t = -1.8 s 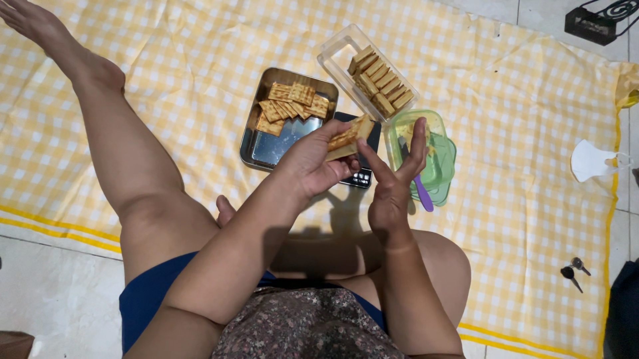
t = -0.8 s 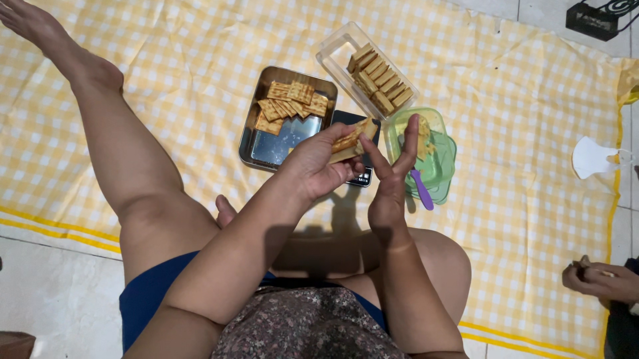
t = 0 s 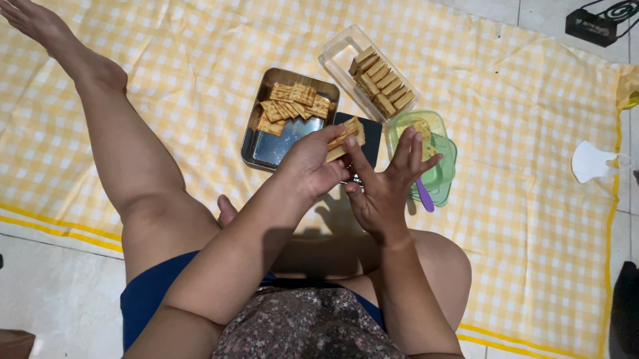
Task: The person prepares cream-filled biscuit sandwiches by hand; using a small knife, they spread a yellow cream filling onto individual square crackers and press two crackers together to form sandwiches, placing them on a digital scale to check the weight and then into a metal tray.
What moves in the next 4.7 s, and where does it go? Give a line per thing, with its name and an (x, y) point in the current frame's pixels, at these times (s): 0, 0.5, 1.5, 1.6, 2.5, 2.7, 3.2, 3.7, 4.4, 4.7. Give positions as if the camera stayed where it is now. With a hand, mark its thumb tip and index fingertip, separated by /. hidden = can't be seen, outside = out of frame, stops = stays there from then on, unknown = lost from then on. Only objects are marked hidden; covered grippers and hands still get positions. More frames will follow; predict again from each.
cream-filled cracker sandwich: (344, 139) (354, 140) (348, 141) (351, 142) (371, 155) (370, 155) (372, 159) (348, 146) (335, 141) (336, 144)
left hand: (341, 128)/(345, 137) (353, 126)/(354, 136) (358, 125)/(353, 133) (358, 135)/(353, 136) (367, 176)/(364, 134) (360, 164)/(359, 140) (364, 167)/(363, 142) (343, 143)/(334, 138) (328, 136)/(325, 139) (324, 136)/(329, 143)
right hand: (340, 186)/(346, 139) (395, 179)/(365, 137) (443, 157)/(393, 134) (449, 151)/(408, 130) (385, 165)/(436, 125) (383, 162)/(425, 123) (378, 166)/(434, 123) (413, 143)/(419, 120) (406, 160)/(406, 164) (407, 160)/(408, 164)

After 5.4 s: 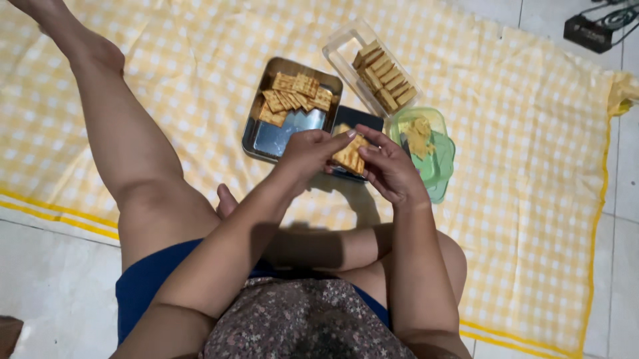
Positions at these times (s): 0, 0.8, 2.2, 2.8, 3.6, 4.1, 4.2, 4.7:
cream-filled cracker sandwich: (350, 151) (389, 148) (375, 145) (377, 153) (383, 140) (381, 140) (378, 144) (358, 147)
left hand: (351, 134)/(338, 146) (372, 166)/(372, 137) (376, 163)/(373, 132) (377, 173)/(377, 140) (375, 160)/(375, 127) (377, 157)/(378, 128) (382, 160)/(382, 130) (369, 158)/(373, 126)
right hand: (365, 153)/(364, 134) (388, 165)/(423, 115) (388, 163)/(433, 118) (404, 183)/(413, 143) (406, 174)/(416, 146) (394, 163)/(442, 121) (390, 168)/(434, 108) (375, 166)/(368, 153)

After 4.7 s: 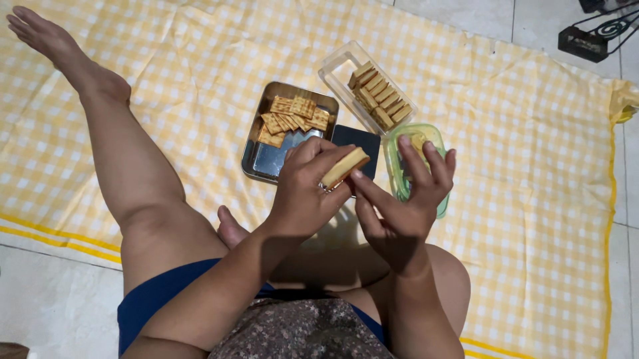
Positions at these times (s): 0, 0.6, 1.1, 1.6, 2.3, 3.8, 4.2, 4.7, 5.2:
cream-filled cracker sandwich: (343, 168) (344, 177) (356, 158) (360, 149) stops
green plastic tub: (415, 158) (415, 158) (415, 158) (415, 158) (415, 158) (415, 158) (426, 159) (425, 171) (428, 171)
left hand: (356, 178)/(357, 146) (351, 177)/(336, 156) (310, 169)/(299, 167) (277, 201)/(271, 189) (277, 204)/(272, 191) (275, 203)/(268, 189) (272, 200)/(266, 187) (272, 198)/(265, 185) (268, 193)/(261, 182)
right hand: (360, 186)/(352, 173) (355, 187)/(363, 142) (361, 158)/(376, 138) (359, 155)/(377, 131) (433, 138)/(455, 137) (374, 133)/(389, 125) (383, 143)/(396, 136) (405, 164)/(417, 158) (374, 125)/(378, 106)

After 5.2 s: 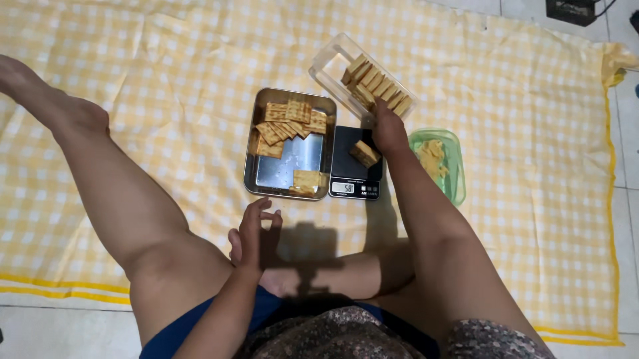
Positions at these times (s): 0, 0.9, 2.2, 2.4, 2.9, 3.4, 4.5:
cream-filled cracker sandwich: (364, 154) (364, 154) (347, 83) (344, 86) (344, 87) (344, 78) (344, 78)
square cracker: (299, 111) (299, 111) (299, 111) (299, 111) (299, 111) (294, 110) (304, 172)
clear rectangular plastic container: (362, 80) (364, 94) stops
left hand: (278, 208)/(268, 198) (279, 209)/(271, 197) (225, 217)/(265, 190) (281, 206)/(274, 192) stops
right hand: (376, 120)/(378, 100) (384, 126)/(390, 112) (352, 64)/(371, 60) (345, 71)/(368, 57) (342, 72)/(377, 54) (299, 117)/(299, 93) (316, 166)/(314, 147)

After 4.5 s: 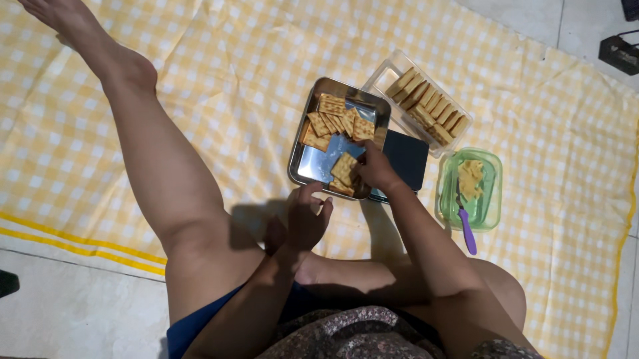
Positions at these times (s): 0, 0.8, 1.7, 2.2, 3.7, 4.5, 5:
square cracker: (363, 130) (368, 149) (412, 203) (412, 203) (387, 199) (474, 248) (464, 244)
left hand: (328, 200)/(320, 187) (328, 187)/(320, 177) (392, 192)/(397, 190) (389, 190)/(394, 186) (378, 195)/(381, 189) (462, 243)/(469, 233) (457, 252)/(454, 236)
right hand: (356, 164)/(356, 145) (379, 146)/(390, 132) (468, 219)/(415, 196) (445, 243)/(426, 207) (453, 193)/(451, 189) (504, 270)/(485, 259) (554, 275)/(537, 260)

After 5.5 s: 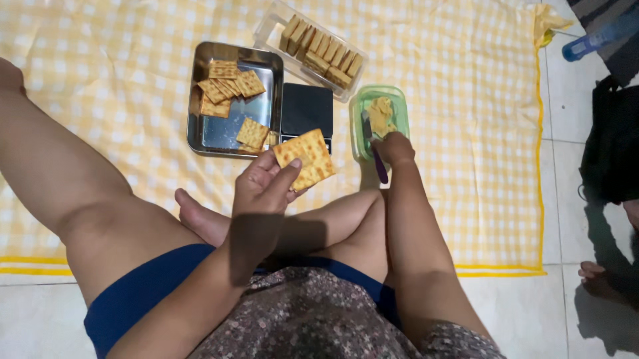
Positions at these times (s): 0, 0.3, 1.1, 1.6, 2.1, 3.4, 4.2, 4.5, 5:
square cracker: (305, 160) (307, 157) (299, 153) (294, 153) (302, 157) (329, 102) (312, 102) (312, 106) (298, 98)
small purple-handled knife: (374, 149) (387, 129) (381, 123) (369, 130) (384, 123) (366, 109) (353, 112) (361, 119) (358, 118)
left hand: (297, 162)/(297, 148) (299, 162)/(299, 146) (294, 155)/(293, 140) (288, 154)/(288, 141) (290, 159)/(290, 149) (300, 87)/(319, 81) (312, 97)/(312, 79) (308, 105)/(309, 103) (295, 98)/(293, 86)
right hand: (370, 143)/(381, 145) (386, 136)/(388, 138) (353, 116)/(386, 123) (356, 119)/(365, 140) (382, 120)/(382, 133) (377, 130)/(379, 105) (375, 141)/(375, 114) (370, 150)/(377, 114) (372, 151)/(374, 119)

